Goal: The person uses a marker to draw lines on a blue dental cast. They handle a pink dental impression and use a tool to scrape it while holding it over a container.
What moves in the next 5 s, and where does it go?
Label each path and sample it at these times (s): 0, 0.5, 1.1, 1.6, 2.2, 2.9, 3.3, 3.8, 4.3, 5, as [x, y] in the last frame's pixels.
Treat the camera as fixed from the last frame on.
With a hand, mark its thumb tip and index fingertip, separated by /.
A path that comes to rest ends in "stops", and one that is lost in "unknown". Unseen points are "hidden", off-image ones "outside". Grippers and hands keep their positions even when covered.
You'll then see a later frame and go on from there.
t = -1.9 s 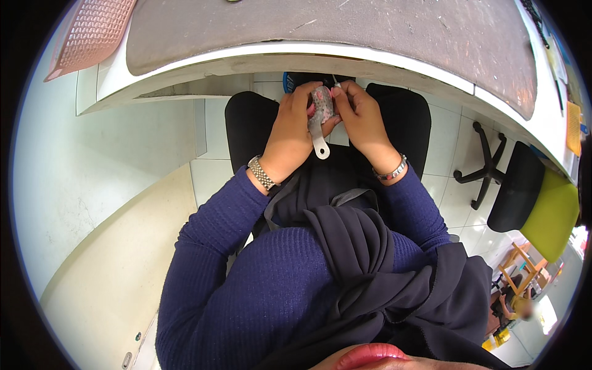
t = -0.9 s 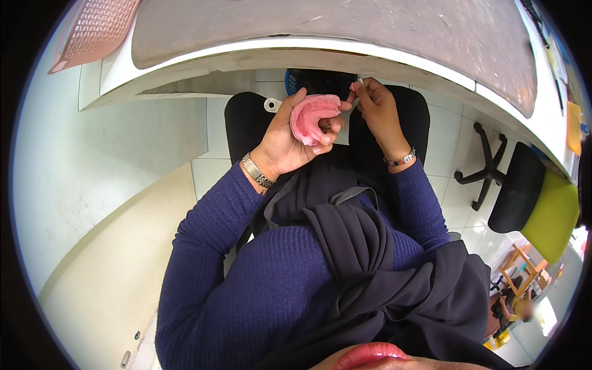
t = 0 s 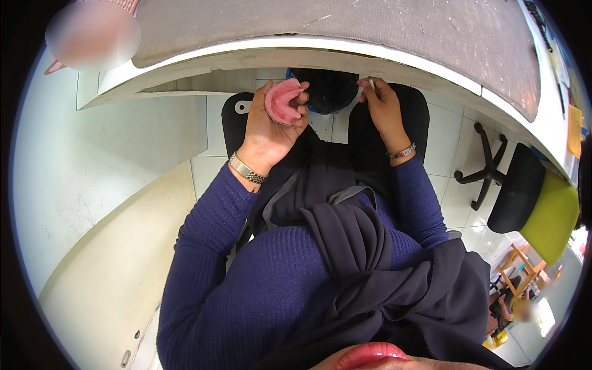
perforated metal impression tray: [274, 104] [301, 115] [299, 97] [291, 83] [273, 82] [252, 102] [247, 105] [246, 106] [251, 99] [252, 93]
pink dental impression: [280, 101] [309, 116] [308, 96] [301, 86] [282, 81] [276, 96] [273, 99] [272, 97] stops
metal scalpel: [372, 84] [346, 98] [518, 80] [514, 9] [349, 78] [316, 110] [316, 113] [314, 115] [316, 121] [381, 85]
blue waste bin with black liner: [326, 90] [326, 90] [326, 90] [326, 90] [326, 90] [318, 99] [319, 101] [322, 99] [328, 86] [323, 80]
left hand: [270, 81]/[305, 85] [303, 90]/[329, 104] [302, 74]/[325, 83] [294, 63]/[311, 68] [268, 60]/[289, 62] [267, 76]/[282, 82] [263, 79]/[279, 84] [261, 81]/[279, 85] [263, 77]/[283, 78] [264, 75]/[284, 72]
right hand: [363, 84]/[359, 84] [334, 103]/[330, 94] [492, 59]/[500, 59] [496, 6]/[507, 12] [345, 83]/[349, 81] [311, 114]/[315, 112] [314, 117]/[320, 118] [311, 119]/[317, 119] [316, 127]/[317, 125] [512, 32]/[511, 14]

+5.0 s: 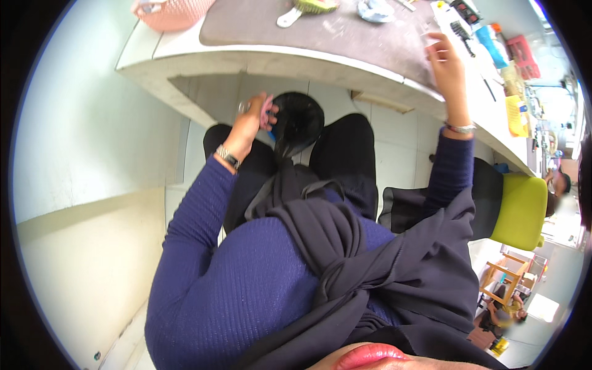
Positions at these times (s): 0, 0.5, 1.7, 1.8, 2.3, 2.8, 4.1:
perforated metal impression tray: [252, 108] [255, 112] [260, 111] [260, 112] [259, 113] [261, 112] [272, 121]
pink dental impression: [266, 111] [268, 114] [276, 116] [275, 116] [276, 118] [277, 118] [283, 121]
metal scalpel: [345, 113] [426, 55] stops
left hand: [266, 93]/[276, 98] [267, 97]/[275, 105] [273, 100]/[282, 106] [274, 100]/[283, 106] [275, 101]/[283, 108] [277, 102]/[286, 108] [279, 100]/[300, 109]
right hand: [432, 49]/[431, 38] [456, 261]/[428, 249] [255, 358]/[241, 336] [261, 351]/[254, 330] [270, 328]/[268, 318] [272, 323]/[259, 320] [350, 226]/[315, 214]

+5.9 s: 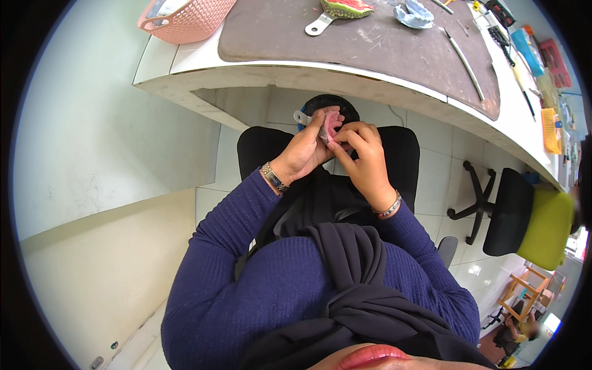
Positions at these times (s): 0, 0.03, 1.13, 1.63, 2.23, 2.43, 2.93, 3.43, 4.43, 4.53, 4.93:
perforated metal impression tray: [322, 128] [322, 128] [339, 123] [332, 122] [321, 114] [320, 115] [323, 123] [320, 122] [320, 115] stops
pink dental impression: [330, 125] [330, 125] [346, 122] [339, 121] [331, 117] [329, 118] [331, 128] [327, 120] [327, 111] stops
left hand: [317, 108]/[339, 110] [317, 108]/[339, 110] [337, 102]/[352, 112] [328, 101]/[345, 109] [324, 97]/[351, 107] [324, 97]/[351, 109] [330, 106]/[344, 128] [319, 101]/[341, 110] [309, 98]/[338, 102] stops
right hand: [334, 146]/[340, 139] [335, 146]/[340, 139] [320, 14]/[317, 5] [327, 60]/[321, 53] [350, 124]/[354, 123] [354, 121]/[357, 119] [345, 123]/[345, 115] [354, 113]/[355, 110] [329, 128]/[332, 125] stops

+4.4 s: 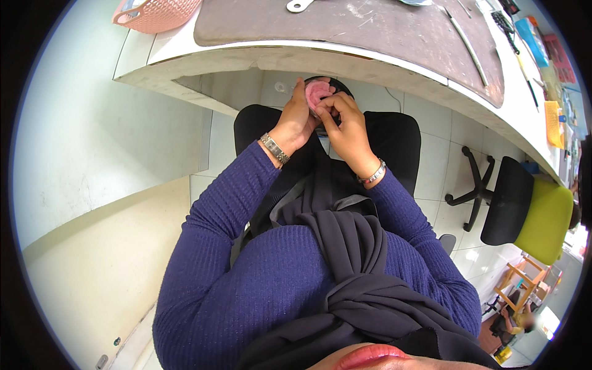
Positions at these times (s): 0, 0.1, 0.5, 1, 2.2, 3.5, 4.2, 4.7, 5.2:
perforated metal impression tray: [310, 97] [309, 97] [310, 98] [311, 99] [310, 113] [310, 110] [314, 113] [319, 112] [322, 113]
pink dental impression: [317, 93] [317, 93] [319, 93] [319, 94] [316, 113] [319, 103] [318, 100] [321, 99] [327, 98]
left hand: [298, 80]/[329, 84] [298, 79]/[329, 83] [301, 79]/[331, 84] [301, 79]/[331, 83] [316, 92]/[332, 96] [310, 88]/[337, 94] stops
right hand: [319, 111]/[322, 107] [320, 110]/[323, 106] [321, 109]/[324, 106] [323, 110]/[325, 107] [327, 125]/[322, 113] [320, 121]/[319, 104] [324, 112]/[322, 99] [333, 104]/[327, 96] [343, 100]/[336, 94]

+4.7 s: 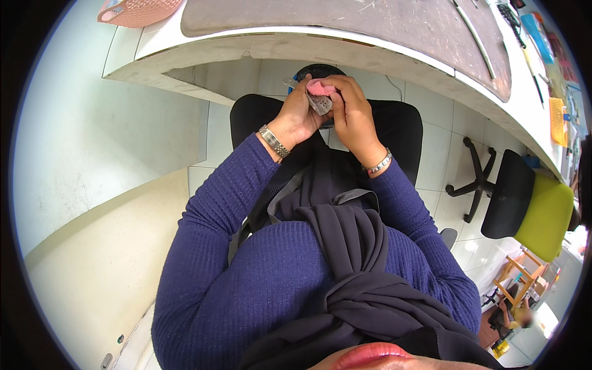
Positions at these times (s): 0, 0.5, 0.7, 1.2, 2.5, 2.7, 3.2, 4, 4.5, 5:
perforated metal impression tray: [317, 102] [321, 103] [321, 102] [317, 100] [315, 95] [317, 97] [320, 97] [316, 91] [321, 90] [321, 89]
pink dental impression: [320, 88] [326, 87] [329, 86] [323, 87] [328, 89] [325, 85] [324, 84] [325, 84] [344, 80] [344, 80]
right hand: [332, 93]/[326, 84] [343, 89]/[335, 83] [346, 87]/[336, 81] [348, 105]/[347, 87] [329, 110]/[318, 98] [329, 106]/[321, 95] [332, 106]/[324, 96] [323, 90]/[324, 78] [338, 81]/[347, 70] [340, 79]/[345, 73]

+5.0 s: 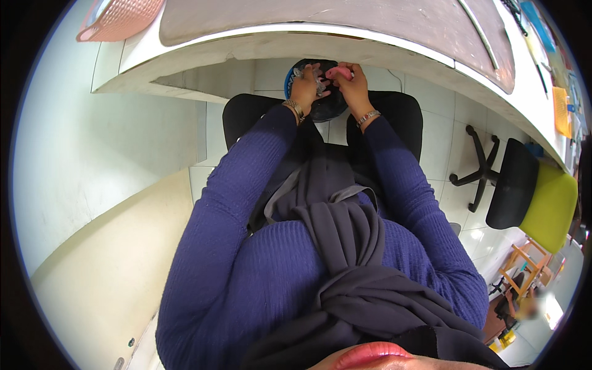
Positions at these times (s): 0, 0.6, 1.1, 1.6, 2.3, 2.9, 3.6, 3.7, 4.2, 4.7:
pink dental impression: [339, 72] [334, 88] [336, 88] [331, 88] [325, 85] [365, 123] [532, 80] stops
metal scalpel: [481, 31] [481, 31] [481, 31] [481, 31] [481, 31] [481, 31] [481, 31] [481, 31] [499, 15] [361, 93]
left hand: [311, 65]/[321, 67] [312, 79]/[309, 77] [314, 74]/[317, 83] [310, 76]/[309, 82] [299, 72]/[312, 75] [305, 66]/[313, 74] [310, 60]/[328, 66] [308, 61]/[328, 67] [314, 64]/[344, 74] [302, 61]/[319, 66]
right hand: [335, 72]/[340, 65] [331, 79]/[332, 79] [334, 81]/[334, 80] [329, 80]/[329, 80] [325, 84]/[330, 79] [372, 128]/[371, 113] [529, 73]/[535, 68] [519, 57]/[524, 50] [506, 32]/[508, 34] [334, 98]/[338, 100]

